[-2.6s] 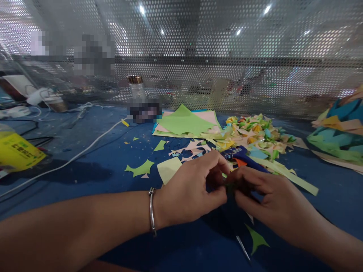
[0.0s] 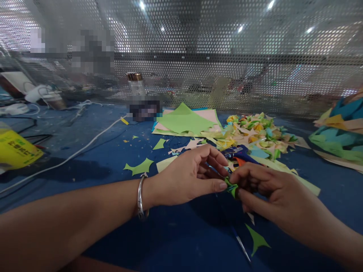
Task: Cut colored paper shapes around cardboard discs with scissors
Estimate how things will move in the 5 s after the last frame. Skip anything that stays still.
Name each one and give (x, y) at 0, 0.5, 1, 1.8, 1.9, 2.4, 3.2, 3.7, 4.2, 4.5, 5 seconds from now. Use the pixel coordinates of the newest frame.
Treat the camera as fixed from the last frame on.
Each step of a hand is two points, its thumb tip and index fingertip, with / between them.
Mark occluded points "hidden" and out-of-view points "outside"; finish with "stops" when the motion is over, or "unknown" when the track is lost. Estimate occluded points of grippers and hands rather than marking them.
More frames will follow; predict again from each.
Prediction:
left hand: (235, 192)/(224, 170) (235, 192)/(225, 168) (225, 195)/(231, 181) (229, 190)/(228, 174) (230, 190)/(226, 172) (236, 199)/(229, 169) (236, 201)/(232, 170) (231, 204)/(228, 181) (219, 191)/(227, 199) (224, 194)/(228, 194) (241, 201)/(228, 182)
right hand: (232, 191)/(231, 193) (232, 194)/(232, 195) (235, 195)/(233, 199) (233, 192)/(233, 196) (233, 193)/(232, 195) (231, 195)/(231, 196) (236, 198)/(234, 200) (234, 196)/(233, 199) (232, 196)/(233, 199) (229, 193)/(233, 196) (232, 191)/(237, 192)

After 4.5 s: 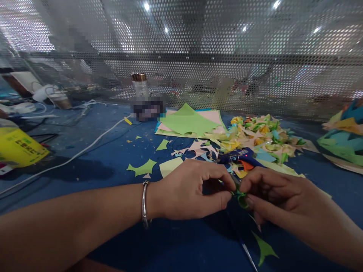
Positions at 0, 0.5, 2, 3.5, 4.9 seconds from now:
small green and blue folded paper ornament: (242, 198) (242, 193) (236, 189) (237, 190) (231, 197)
left hand: (231, 199)/(234, 200) (251, 209)/(235, 188) (226, 191)/(227, 186) (230, 195)/(231, 194) (227, 207)/(223, 195)
right hand: (235, 198)/(239, 201) (239, 196)/(243, 197) (242, 192)/(237, 196) (242, 194)/(236, 199) (238, 195)/(239, 209)

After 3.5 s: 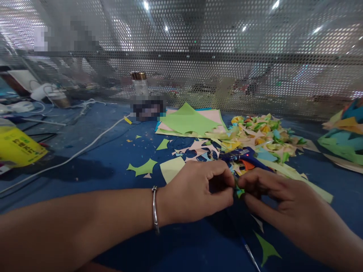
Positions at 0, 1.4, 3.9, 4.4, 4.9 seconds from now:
small green and blue folded paper ornament: (239, 190) (233, 197) (210, 154) stops
blue hot glue gun: (248, 158) (248, 158) hidden hidden (256, 151)
left hand: (232, 194)/(232, 194) (229, 206)/(225, 195) (204, 158)/(203, 157) stops
right hand: (244, 193)/(237, 199) (239, 195)/(241, 208) unknown

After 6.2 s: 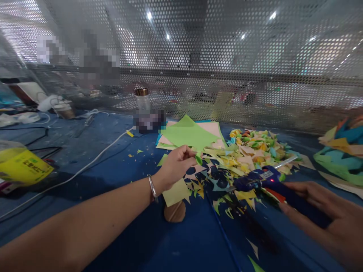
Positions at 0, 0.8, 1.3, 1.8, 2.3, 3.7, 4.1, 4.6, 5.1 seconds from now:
small green and blue folded paper ornament: (199, 159) (239, 177) (197, 147) (211, 184) (210, 188) (214, 190) (217, 197) (219, 199) (219, 200)
blue hot glue gun: (272, 184) hidden hidden (325, 219) stops
left hand: (200, 163)/(192, 160) (235, 176)/(231, 172) (196, 150)/(193, 146) (210, 190)/(204, 185) (206, 192)/(204, 189) (204, 194)/(207, 195) (207, 198)/(211, 200) (208, 200)/(212, 203) (210, 203)/(210, 202)

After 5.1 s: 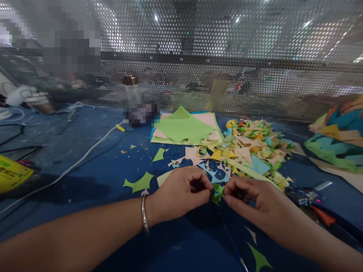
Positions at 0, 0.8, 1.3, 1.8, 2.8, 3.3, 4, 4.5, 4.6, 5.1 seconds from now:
small green and blue folded paper ornament: (218, 193) (216, 187) (218, 191) (219, 194) (221, 182) hidden hidden hidden hidden hidden
large green paper sheet: (183, 127) (183, 127) (183, 127) (183, 127) (183, 127) (183, 127) (183, 127) (199, 139) (200, 139) (193, 139)
left hand: (210, 196)/(210, 195) (213, 189)/(207, 186) (217, 194)/(209, 190) (210, 194)/(211, 197) (215, 181)/(214, 182) (219, 136)/(221, 129) (244, 152)/(245, 145) (194, 141)/(185, 130) (191, 141)/(178, 129) (174, 139)/(164, 129)
right hand: (224, 197)/(231, 207) (229, 185)/(227, 193) (228, 191)/(226, 194) (227, 191)/(226, 199) (230, 221)/(224, 227) (227, 221)/(220, 227) (224, 220)/(220, 232) (219, 223)/(217, 233) stops

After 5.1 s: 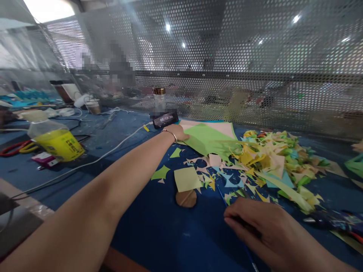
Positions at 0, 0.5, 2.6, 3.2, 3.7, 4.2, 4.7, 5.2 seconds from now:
large green paper sheet: (209, 141) (209, 141) hidden (207, 131) (224, 145) (243, 159) (239, 143) (233, 133)
brown cardboard disc: (186, 198) (186, 198) (186, 198) (186, 198) (189, 200) (215, 181) (243, 162) (237, 168)
left hand: (191, 141)/(182, 132) (194, 139)/(179, 130) (265, 151)/(265, 150) (222, 147)/(220, 143) unknown
right hand: (229, 216)/(227, 228) (230, 216)/(227, 226) (266, 165)/(270, 181) (214, 202)/(214, 199) (193, 210)/(191, 194) (262, 155)/(267, 150) (244, 168)/(248, 155) (238, 176)/(237, 162)

